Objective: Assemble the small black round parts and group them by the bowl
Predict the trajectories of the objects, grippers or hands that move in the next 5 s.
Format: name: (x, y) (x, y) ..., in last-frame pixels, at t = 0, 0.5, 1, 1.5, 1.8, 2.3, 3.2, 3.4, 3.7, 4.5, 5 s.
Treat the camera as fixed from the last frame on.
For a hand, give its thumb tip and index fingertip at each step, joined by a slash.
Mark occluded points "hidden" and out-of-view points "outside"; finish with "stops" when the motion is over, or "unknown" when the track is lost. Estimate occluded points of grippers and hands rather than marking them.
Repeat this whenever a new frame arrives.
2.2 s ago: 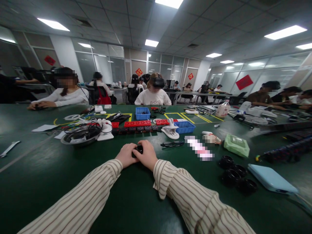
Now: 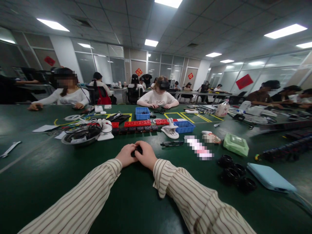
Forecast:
right hand: (136, 151)/(135, 145) (134, 150)/(138, 143) (137, 152)/(136, 142) (133, 150)/(138, 140) (137, 151)/(137, 143) (134, 150)/(138, 140) (135, 150)/(138, 140) (133, 150)/(139, 141) (137, 151)/(136, 145) (134, 149)/(139, 142) (137, 150)/(136, 141)

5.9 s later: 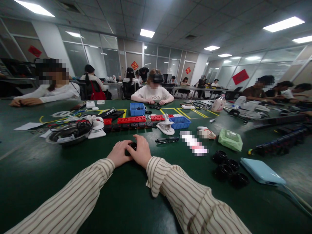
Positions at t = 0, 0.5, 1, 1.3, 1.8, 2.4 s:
left hand: (134, 156)/(133, 144) (133, 155)/(132, 148) (133, 157)/(135, 146) (133, 156)/(133, 144) (132, 157)/(134, 146) (132, 156)/(132, 151)
right hand: (127, 146)/(134, 136) (127, 147)/(133, 138) (130, 147)/(130, 138) (127, 146)/(133, 138) (128, 149)/(128, 140) (129, 149)/(129, 142)

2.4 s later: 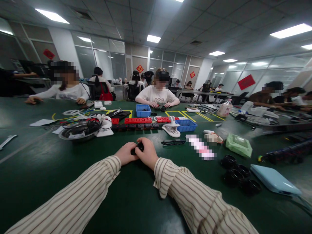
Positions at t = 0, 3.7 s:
black round threaded body: (136, 150) (143, 149)

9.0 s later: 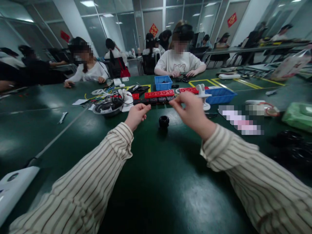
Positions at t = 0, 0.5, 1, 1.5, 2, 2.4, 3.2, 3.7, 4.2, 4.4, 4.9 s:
black round threaded body: (164, 124) (164, 124) (163, 125) (159, 126) (160, 126) (160, 125) (149, 132) (85, 125) (78, 123) stops
black round ring nut: (164, 120) (164, 120) (163, 121) (162, 122) (163, 123) (162, 123) (168, 118) (165, 123) (160, 126) (145, 125) (78, 116)
left hand: (152, 104)/(147, 110) (155, 114)/(155, 119) (152, 110)/(149, 122) (164, 129)/(161, 122) (164, 130)/(164, 121) (163, 129)/(163, 125) (154, 137)/(152, 130) (93, 125)/(80, 123) (163, 130)/(165, 123) (146, 127)/(147, 121) (84, 118)/(76, 110)
right hand: (170, 102)/(174, 106) (170, 111)/(168, 114) (167, 113)/(167, 116) (159, 123)/(162, 117) (160, 123)/(159, 113) (158, 125)/(160, 118) (164, 120)/(167, 116) (163, 126)/(163, 118) (164, 118)/(163, 114) (165, 118)/(163, 115) (164, 118)/(161, 120)

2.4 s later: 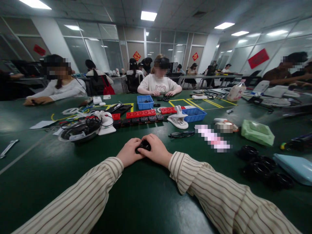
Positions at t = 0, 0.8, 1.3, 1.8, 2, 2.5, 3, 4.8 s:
black round threaded body: (142, 148) (131, 158) (45, 159) (35, 159) stops
black round ring nut: (145, 145) (151, 140) (148, 145) (143, 150) (126, 149) (31, 149) (36, 150) (38, 152)
left hand: (145, 154)/(145, 148) (134, 166)/(133, 156) (54, 158)/(34, 157) (145, 156)/(147, 147) (126, 154)/(127, 145) (41, 152)/(30, 141) (41, 151)/(29, 145) (152, 199)/(156, 170)
right hand: (140, 150)/(141, 142) (146, 144)/(148, 140) (145, 151)/(144, 142) (146, 143)/(144, 137) (146, 143)/(144, 139) (145, 142)/(143, 144) (145, 143)/(143, 146) (252, 143)/(255, 139)

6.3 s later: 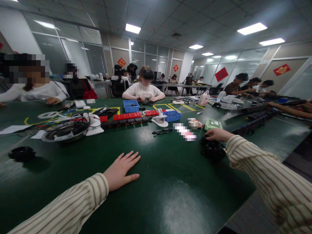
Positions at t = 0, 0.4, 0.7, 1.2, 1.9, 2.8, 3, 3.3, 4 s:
black round fitting with ring nut: (206, 140) (179, 154) (120, 154) (126, 143) (126, 146) stops
right hand: (207, 138)/(205, 135) (178, 156)/(174, 151) (119, 157)/(126, 150) (122, 145)/(125, 140) (120, 148)/(125, 142) (121, 147)/(126, 140) (123, 146)/(124, 142) stops

